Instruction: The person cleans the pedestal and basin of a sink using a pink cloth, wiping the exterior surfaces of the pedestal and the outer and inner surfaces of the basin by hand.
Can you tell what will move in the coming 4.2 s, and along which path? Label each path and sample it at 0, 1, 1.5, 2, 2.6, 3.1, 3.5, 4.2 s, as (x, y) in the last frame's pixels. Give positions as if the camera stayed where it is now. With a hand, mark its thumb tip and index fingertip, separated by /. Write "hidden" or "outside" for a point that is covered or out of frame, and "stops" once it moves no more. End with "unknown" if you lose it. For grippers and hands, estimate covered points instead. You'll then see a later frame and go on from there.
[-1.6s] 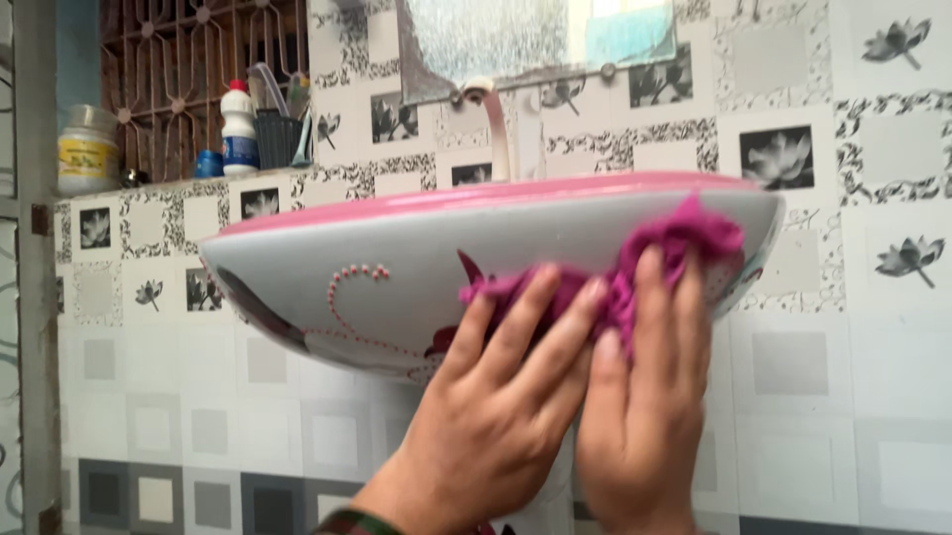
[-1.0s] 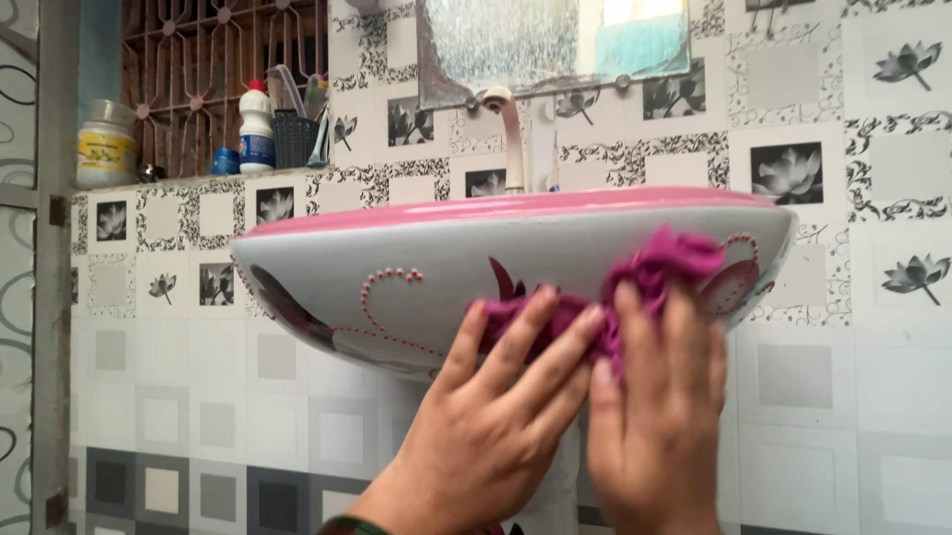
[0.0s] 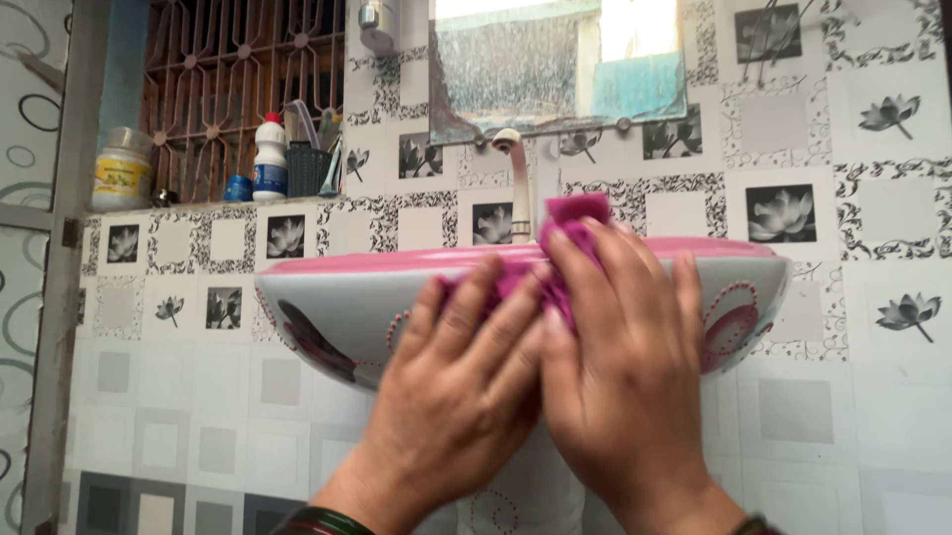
pink cloth: (543, 265) (498, 249) (556, 293) (643, 348) (596, 269) (395, 268) (394, 249) (741, 229)
left hand: (537, 389)/(549, 316) (493, 345)/(488, 262) (568, 389)/(541, 308) (595, 439)/(621, 365) (571, 376)/(582, 286) (421, 377)/(394, 295) (408, 293)/(380, 229) (745, 305)/(710, 222)
right hand: (558, 323)/(569, 241) (511, 295)/(511, 239) (569, 372)/(565, 302) (616, 406)/(664, 338) (585, 347)/(611, 275) (417, 341)/(400, 270) (400, 248)/(416, 252) (735, 279)/(719, 238)

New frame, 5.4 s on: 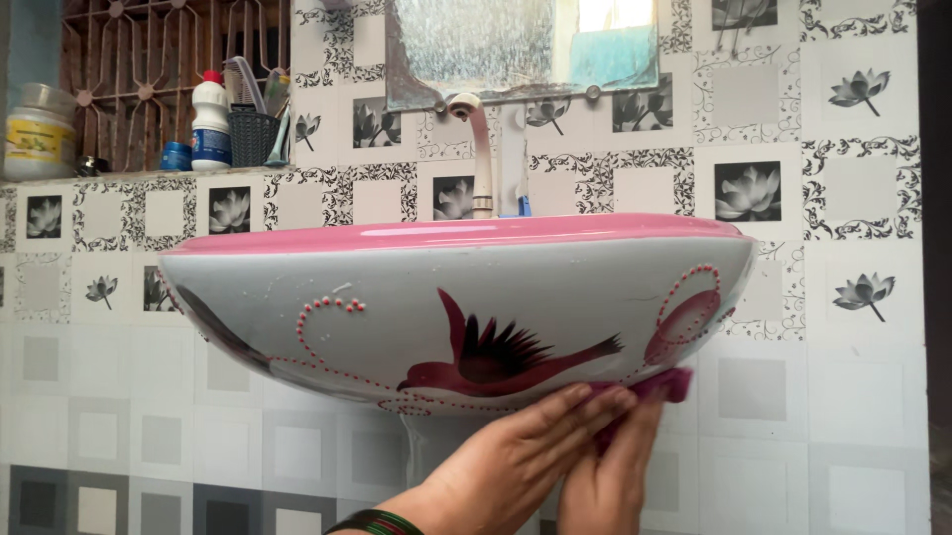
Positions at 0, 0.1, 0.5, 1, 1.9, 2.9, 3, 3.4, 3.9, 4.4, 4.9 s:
pink cloth: (640, 392) (656, 379) (503, 289) (647, 227) (286, 299) (466, 379) (468, 366) (488, 342) (517, 253) (616, 252) (645, 298)
left hand: (555, 481)/(616, 413) (568, 478)/(634, 400) (487, 420)/(495, 344) (628, 329)/(624, 218) (343, 409)/(284, 338) (444, 458)/(443, 391) (444, 446)/(449, 380) (441, 409)/(469, 342) (482, 289)/(496, 217) (575, 225)/(562, 230) (603, 199)/(591, 187)
right hand: (588, 427)/(660, 384) (604, 409)/(680, 367) (494, 371)/(515, 301) (640, 286)/(652, 216) (283, 400)/(247, 319) (507, 436)/(464, 398) (508, 419)/(470, 380) (505, 415)/(487, 358) (510, 370)/(525, 271) (616, 282)/(609, 210) (655, 241)/(634, 214)

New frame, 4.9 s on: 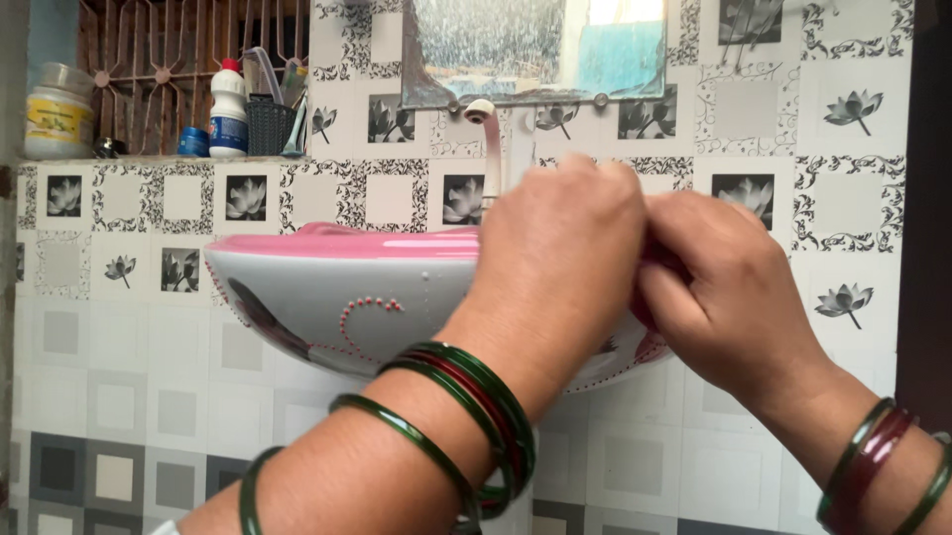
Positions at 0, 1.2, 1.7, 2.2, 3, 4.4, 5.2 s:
pink cloth: (641, 309) (663, 218) (696, 198) (702, 213) (701, 221) (706, 217) (695, 224)
left hand: (607, 221)/(597, 209) (720, 266)/(694, 250) (738, 264)/(728, 257) (757, 283)/(746, 270) (778, 255)/(755, 251) (745, 271)/(733, 271) (695, 247)/(688, 217)
right hand: (651, 259)/(634, 232) (726, 262)/(698, 230) (754, 245)/(718, 214) (752, 254)/(718, 233) (740, 265)/(722, 242) (746, 238)/(711, 228) (724, 242)/(688, 217)

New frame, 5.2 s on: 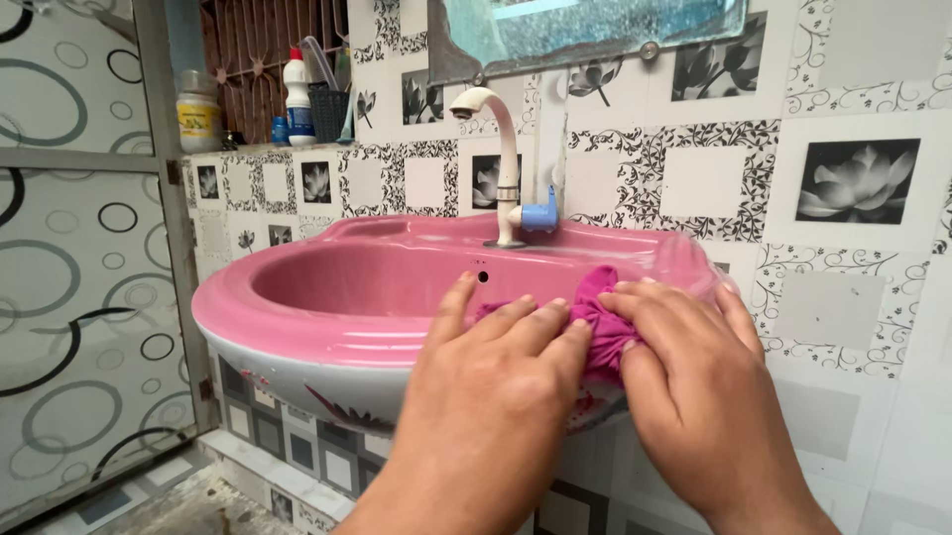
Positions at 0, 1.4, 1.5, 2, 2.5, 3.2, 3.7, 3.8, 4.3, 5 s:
pink cloth: (595, 324) (597, 306) (599, 308) (654, 344) (572, 294) (599, 295) (625, 320) (642, 316) (655, 345) (673, 341)
left hand: (560, 371)/(574, 322) (596, 377)/(589, 330) (601, 374)/(597, 327) (590, 426)/(601, 382) (533, 389)/(550, 340) (612, 366)/(607, 329) (623, 375)/(625, 367) (626, 366)/(626, 366) (658, 468)/(663, 375) (666, 447)/(677, 361)
right hand: (641, 344)/(614, 299) (637, 359)/(610, 311) (638, 361)/(616, 312) (593, 398)/(649, 359) (562, 374)/(593, 320) (634, 354)/(638, 314) (659, 365)/(638, 326) (672, 361)/(646, 323) (657, 416)/(671, 343) (678, 396)/(687, 329)

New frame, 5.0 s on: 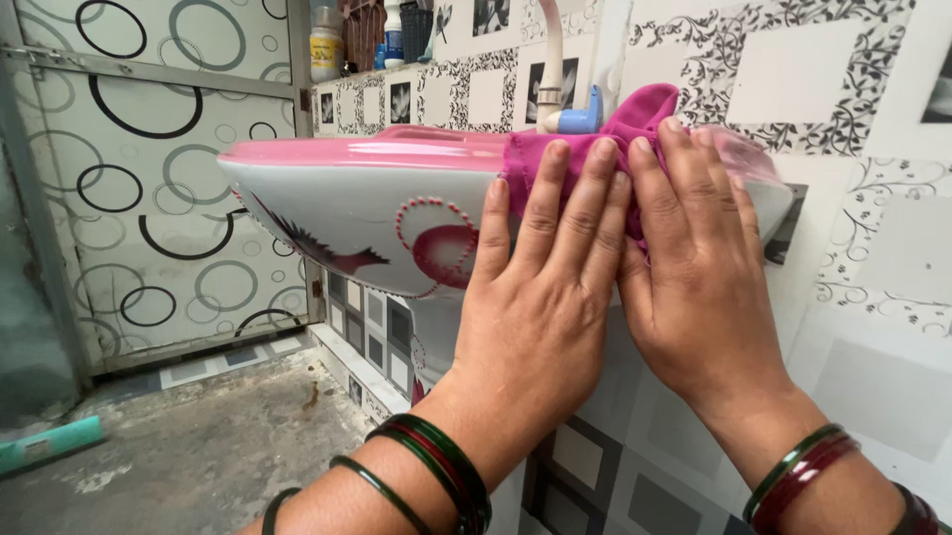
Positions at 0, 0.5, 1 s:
pink cloth: (616, 155) (638, 138) (670, 124)
left hand: (590, 287)/(613, 176) (616, 273)/(636, 161) (650, 264)/(683, 160)
right hand: (623, 234)/(642, 144) (645, 225)/(664, 134) (686, 200)/(701, 121)

